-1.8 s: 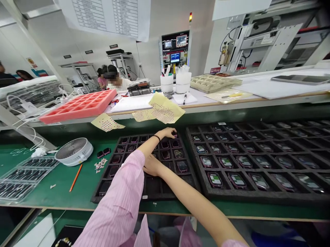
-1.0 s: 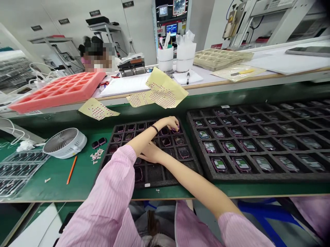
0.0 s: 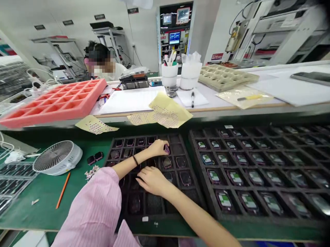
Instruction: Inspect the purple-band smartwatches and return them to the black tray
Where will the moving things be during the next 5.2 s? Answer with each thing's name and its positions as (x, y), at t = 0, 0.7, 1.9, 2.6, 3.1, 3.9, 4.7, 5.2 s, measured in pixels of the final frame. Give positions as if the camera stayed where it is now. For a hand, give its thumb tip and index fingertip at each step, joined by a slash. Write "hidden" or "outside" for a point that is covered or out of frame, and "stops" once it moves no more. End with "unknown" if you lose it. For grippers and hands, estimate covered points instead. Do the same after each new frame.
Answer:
stack of purple smartwatches: (167, 148) (181, 201) (72, 181) (74, 157) (87, 154) (88, 167) (69, 156) (50, 167)
left hand: (167, 152)/(169, 146) (181, 218)/(179, 174) (86, 183)/(84, 184) (64, 152)/(77, 153) (68, 145)/(91, 148) (82, 172)/(73, 176) (29, 156)/(46, 161) (13, 175)/(32, 184)
right hand: (138, 178)/(138, 177) (171, 211)/(164, 183) (73, 166)/(81, 161) (72, 148)/(90, 137) (84, 142)/(102, 131) (88, 155)/(103, 143) (71, 139)/(78, 135) (57, 153)/(68, 146)

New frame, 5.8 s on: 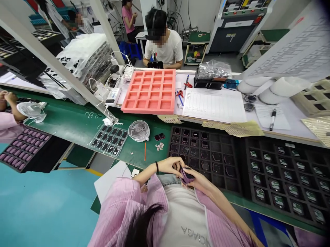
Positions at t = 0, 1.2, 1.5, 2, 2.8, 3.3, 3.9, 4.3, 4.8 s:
stack of purple smartwatches: (186, 175) (194, 152) (194, 152) (199, 150) (186, 155) (188, 158) (190, 162) (189, 167) (189, 166)
left hand: (182, 175)/(181, 166) (191, 147)/(188, 147) (190, 146)/(189, 146) (191, 151)/(193, 143) (158, 150)/(159, 148) (173, 150)/(177, 150) (185, 158)/(189, 161) (188, 164)/(186, 162) (189, 177)/(195, 157)
right hand: (183, 169)/(178, 167) (195, 147)/(198, 136) (194, 149)/(199, 136) (197, 147)/(204, 136) (186, 151)/(191, 141) (187, 149)/(179, 150) (188, 151)/(182, 157) (189, 158)/(183, 162) (186, 160)/(187, 148)

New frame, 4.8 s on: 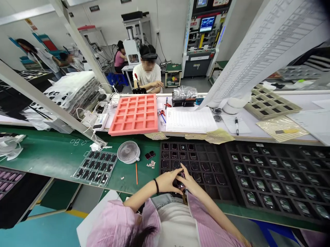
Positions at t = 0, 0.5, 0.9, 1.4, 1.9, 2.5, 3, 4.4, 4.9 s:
stack of purple smartwatches: (180, 181) (188, 177) (194, 187) (198, 187) (199, 185) (194, 172) (194, 171) (204, 147) (203, 146)
purple smartwatch: hidden hidden hidden (184, 183) (175, 177) (168, 146) (166, 147) stops
left hand: (182, 194)/(184, 171) (193, 186)/(194, 171) (199, 198)/(200, 182) (197, 196)/(194, 175) (179, 173)/(181, 168) (166, 147)/(170, 146) (164, 147)/(168, 147) stops
right hand: (176, 175)/(176, 163) (191, 175)/(185, 166) (194, 192)/(190, 182) (197, 188)/(195, 181) (196, 184)/(193, 179) (190, 171)/(188, 169) (189, 170)/(188, 169) (200, 145)/(201, 146) (199, 143)/(201, 142)

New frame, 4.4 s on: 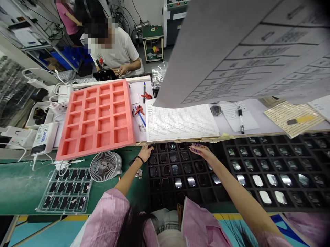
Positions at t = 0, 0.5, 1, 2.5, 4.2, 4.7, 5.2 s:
purple smartwatch: (152, 148) (151, 147) (151, 147) (152, 147) (193, 173) hidden hidden
left hand: (150, 150)/(153, 149) (149, 150)/(153, 149) (149, 150)/(153, 149) (149, 150)/(153, 149) (191, 172)/(191, 167) unknown

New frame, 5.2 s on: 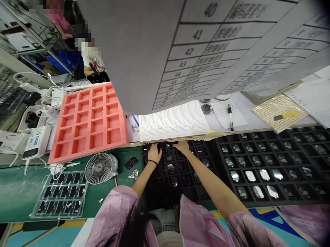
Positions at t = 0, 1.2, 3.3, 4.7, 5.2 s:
right hand: (173, 144)/(177, 143) (173, 146)/(178, 142) (166, 158)/(169, 160) (196, 201)/(193, 197) (186, 186)/(182, 185)

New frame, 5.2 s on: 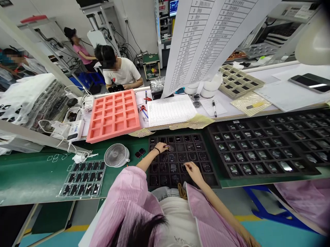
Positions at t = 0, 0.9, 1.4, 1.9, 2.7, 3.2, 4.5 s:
stack of purple smartwatches: (168, 148) (163, 156) (177, 156) (165, 148) (154, 147) (156, 148) (168, 164)
left hand: (167, 149)/(167, 147) (163, 160)/(165, 154) (172, 161)/(176, 161) (169, 151)/(169, 148) (157, 148)/(156, 145) (159, 150)/(158, 145) (148, 161)/(149, 162)
right hand: (186, 165)/(183, 165) (171, 158)/(171, 155) (179, 158)/(178, 156) (187, 165)/(185, 165) (186, 169)/(185, 169) (178, 162)/(177, 161) (168, 159)/(163, 156)

